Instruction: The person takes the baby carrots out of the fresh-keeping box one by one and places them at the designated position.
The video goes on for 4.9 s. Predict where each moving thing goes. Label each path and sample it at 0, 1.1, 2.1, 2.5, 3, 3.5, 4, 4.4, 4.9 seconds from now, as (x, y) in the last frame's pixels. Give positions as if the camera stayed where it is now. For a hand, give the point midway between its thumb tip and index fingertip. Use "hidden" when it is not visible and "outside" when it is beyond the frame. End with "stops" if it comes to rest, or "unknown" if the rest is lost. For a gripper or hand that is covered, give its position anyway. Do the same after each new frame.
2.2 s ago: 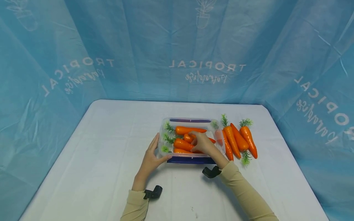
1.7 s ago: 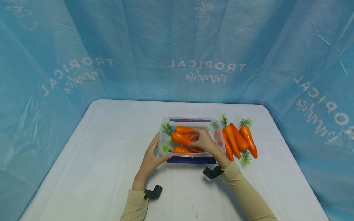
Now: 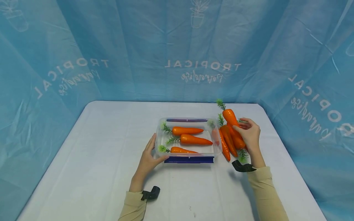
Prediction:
orange toy carrot: (233, 123) (254, 134) (252, 137) (254, 130) (255, 139) stops
right hand: (232, 122) (252, 133) (250, 135) (247, 130) (229, 124) (212, 123) (199, 123) (192, 127) (188, 134)

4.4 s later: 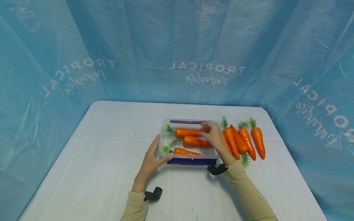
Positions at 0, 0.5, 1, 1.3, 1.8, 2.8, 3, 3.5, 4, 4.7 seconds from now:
orange toy carrot: (198, 142) (198, 142) (197, 144) (197, 145) (194, 139) (209, 127) (216, 126) (228, 129) (229, 135) (229, 136)
right hand: (196, 128) (191, 135) (192, 141) (191, 141) (190, 135) (204, 124) (211, 123) (223, 126) (225, 131) (225, 133)

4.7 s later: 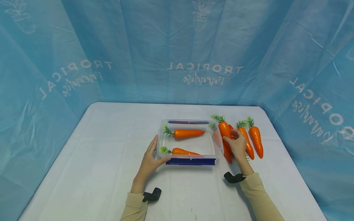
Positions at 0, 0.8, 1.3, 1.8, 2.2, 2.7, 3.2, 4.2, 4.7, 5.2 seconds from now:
orange toy carrot: (185, 153) (185, 153) (185, 153) (185, 153) (185, 153) (184, 153) (186, 151) (194, 140) (203, 132) (216, 128)
right hand: (223, 133) (206, 125) (189, 129) (179, 139) (177, 146) (178, 149) (177, 148) (182, 133) (193, 124) (206, 119)

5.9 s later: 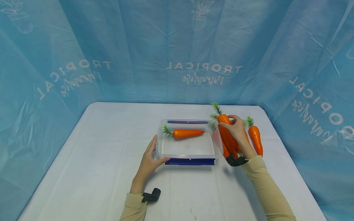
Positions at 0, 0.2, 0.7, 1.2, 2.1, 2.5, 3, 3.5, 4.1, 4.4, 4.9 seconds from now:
orange toy carrot: (228, 130) (231, 130) (236, 133) (236, 135) stops
right hand: (220, 119) (223, 119) (229, 122) (229, 125) (226, 118) (209, 117) (192, 121) (178, 125) (177, 130) (179, 131) (181, 135)

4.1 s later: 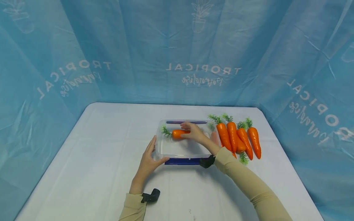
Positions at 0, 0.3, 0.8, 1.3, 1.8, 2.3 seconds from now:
orange toy carrot: (185, 134) (186, 136) (186, 139) (185, 136) (192, 130) (215, 124)
right hand: (177, 130) (178, 132) (180, 136) (180, 131) (187, 125) (210, 118)

